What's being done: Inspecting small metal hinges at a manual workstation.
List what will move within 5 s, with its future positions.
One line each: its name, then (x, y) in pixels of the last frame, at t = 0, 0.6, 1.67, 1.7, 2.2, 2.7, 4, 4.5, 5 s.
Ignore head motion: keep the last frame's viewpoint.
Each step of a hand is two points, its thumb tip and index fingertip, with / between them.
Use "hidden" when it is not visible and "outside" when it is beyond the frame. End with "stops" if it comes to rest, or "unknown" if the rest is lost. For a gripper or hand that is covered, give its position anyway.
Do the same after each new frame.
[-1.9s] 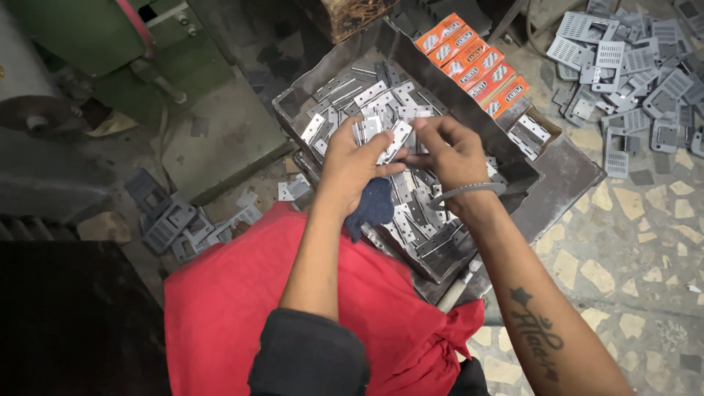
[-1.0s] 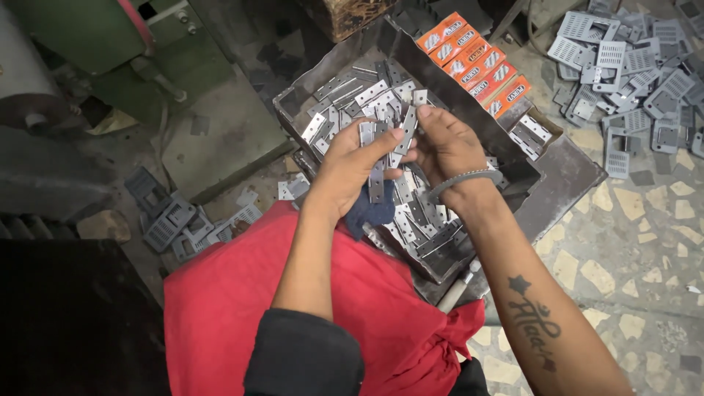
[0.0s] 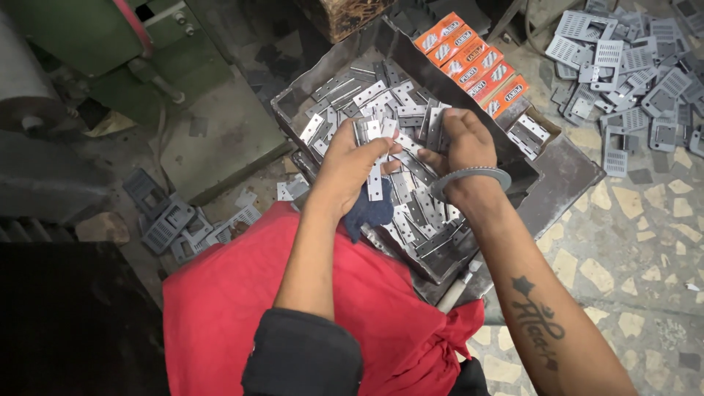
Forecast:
left hand: (389, 138)/(385, 122) (390, 136)/(396, 127) (398, 139)/(399, 127) (398, 139)/(399, 127) (384, 151)/(386, 121) (404, 145)/(402, 138) (394, 133)/(387, 126) (397, 135)/(391, 124) (399, 138)/(386, 130)
right hand: (450, 113)/(440, 115) (416, 131)/(399, 131) (422, 118)/(416, 127) (422, 118)/(415, 127) (441, 126)/(441, 103) (415, 136)/(411, 136) (401, 155)/(396, 164) (414, 150)/(393, 157) (410, 158)/(393, 165)

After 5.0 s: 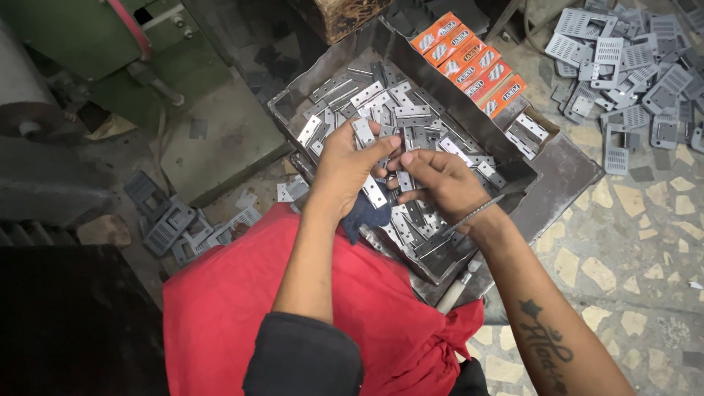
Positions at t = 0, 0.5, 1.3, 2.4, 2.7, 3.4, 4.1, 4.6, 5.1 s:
bunch of small steel hinges: (367, 148) (368, 149) (374, 149) (374, 153) (374, 155) (370, 168) (371, 174) stops
small steel hinge: (406, 163) (404, 165) (424, 141) (412, 127) (412, 120) (425, 141) hidden hidden hidden
left hand: (395, 139)/(382, 131) (395, 138)/(383, 132) (382, 138)/(383, 131) (393, 136)/(396, 136) (396, 141)/(398, 137) (381, 125)/(389, 130) stops
right hand: (406, 159)/(390, 167) (405, 163)/(392, 172) (430, 152)/(433, 115) (433, 110)/(429, 103) (425, 109)/(420, 95) (435, 132)/(440, 114) (414, 243)/(410, 194) (413, 234)/(424, 183) (423, 180)/(437, 127)

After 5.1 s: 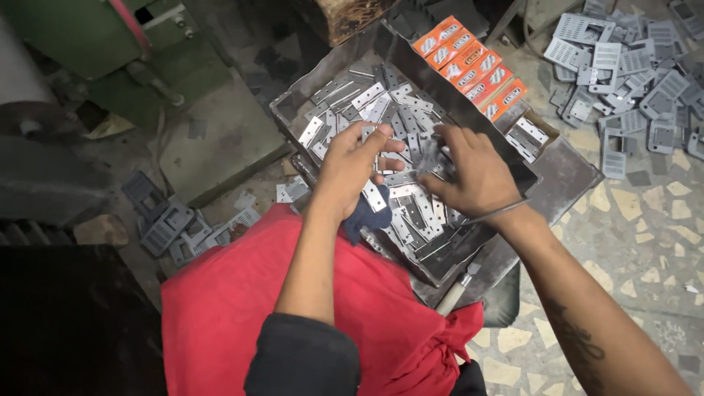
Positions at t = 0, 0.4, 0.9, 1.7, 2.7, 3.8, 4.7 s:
bunch of small steel hinges: (373, 176) (373, 176) (371, 149) (386, 148) (409, 150) (421, 144) (432, 142)
left hand: (384, 127)/(389, 131) (380, 126)/(388, 132) (365, 123)/(375, 125) (401, 141)/(402, 131) (407, 149)/(405, 146) (404, 154)/(410, 141) (405, 150)/(400, 135)
right hand: (425, 181)/(439, 128) (401, 174)/(405, 157) (399, 176)/(398, 166) (423, 142)/(425, 130) (423, 139)/(419, 136) (433, 130)/(419, 136) (436, 132)/(423, 144)

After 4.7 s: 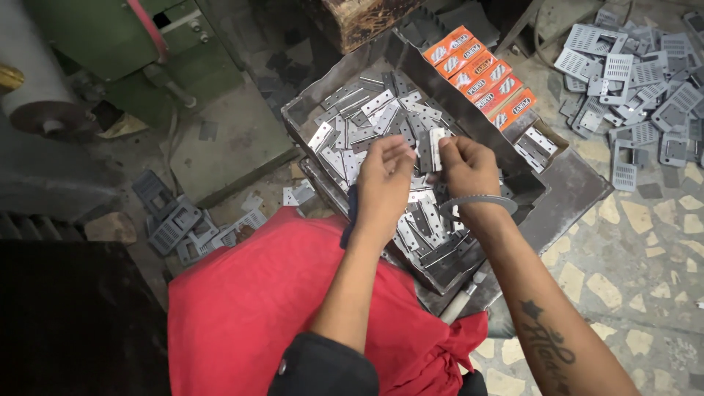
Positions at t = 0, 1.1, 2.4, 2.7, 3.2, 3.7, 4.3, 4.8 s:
bunch of small steel hinges: (439, 148) (532, 144) (529, 138) (532, 140) (536, 145) stops
left hand: (412, 156)/(407, 142) (406, 150)/(399, 136) (408, 150)/(404, 137) (408, 149)/(405, 138) (411, 144)/(422, 140) (390, 142)/(397, 139) (413, 162)/(406, 136) (418, 149)/(419, 142)
right hand: (443, 139)/(429, 151) (532, 162)/(533, 137) (523, 155)/(529, 135) (535, 141)/(549, 134) (433, 146)/(438, 137) (406, 182)/(415, 131) (423, 151)/(428, 133) (432, 141)/(427, 140)

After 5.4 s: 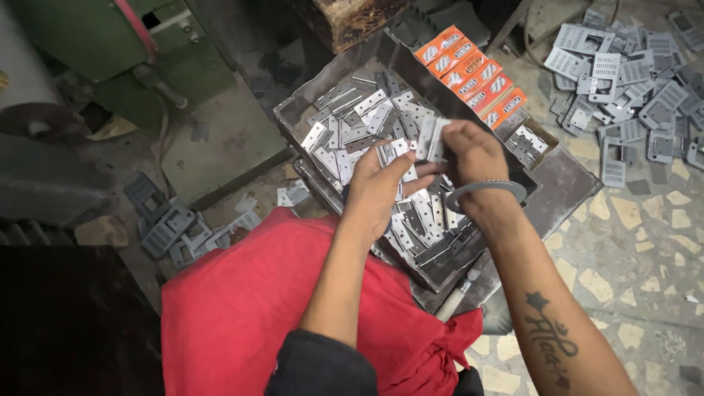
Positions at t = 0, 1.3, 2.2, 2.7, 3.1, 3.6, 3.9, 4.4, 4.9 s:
left hand: (408, 155)/(411, 141) (419, 153)/(420, 153) (404, 150)/(405, 148) (412, 149)/(421, 154) (421, 152)/(429, 158) (397, 171)/(386, 138) (414, 156)/(417, 145) (422, 157)/(421, 148) (394, 157)/(403, 141)
right hand: (448, 128)/(440, 132) (441, 124)/(417, 129) (462, 121)/(447, 120) (443, 128)/(423, 136) (432, 135)/(423, 141) (461, 128)/(455, 119) (446, 135)/(437, 136) (435, 138)/(424, 142) (455, 130)/(441, 137)

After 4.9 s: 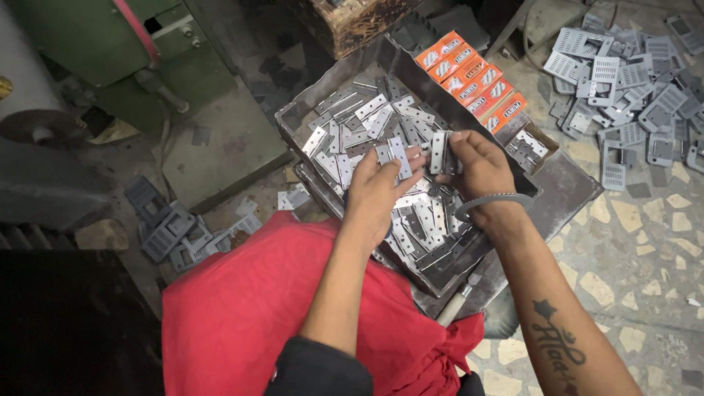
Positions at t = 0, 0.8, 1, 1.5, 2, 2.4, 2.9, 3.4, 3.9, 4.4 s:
bunch of small steel hinges: (394, 157) (397, 159) (397, 158) (396, 159) (398, 158) (402, 159) (403, 159) (398, 156) (418, 150) (420, 154)
small steel hinge: hidden (431, 162) (432, 160) (425, 157) (426, 151) (427, 153) (430, 151) (430, 147) hidden hidden
left hand: (395, 162)/(404, 147) (415, 157)/(421, 158) (419, 164)/(423, 159) (414, 160)/(421, 158) (419, 160)/(419, 156) (417, 158)/(422, 153) (421, 164)/(424, 154) (412, 157)/(417, 150) (412, 157)/(411, 154) (420, 162)/(420, 157)
right hand: (456, 136)/(442, 142) (440, 138)/(429, 135) (439, 136)/(432, 131) (431, 144)/(426, 132) (433, 141)/(430, 133) (436, 141)/(430, 135) (444, 132)/(431, 124) (444, 136)/(437, 119) (433, 145)/(425, 146) (430, 143)/(420, 157)

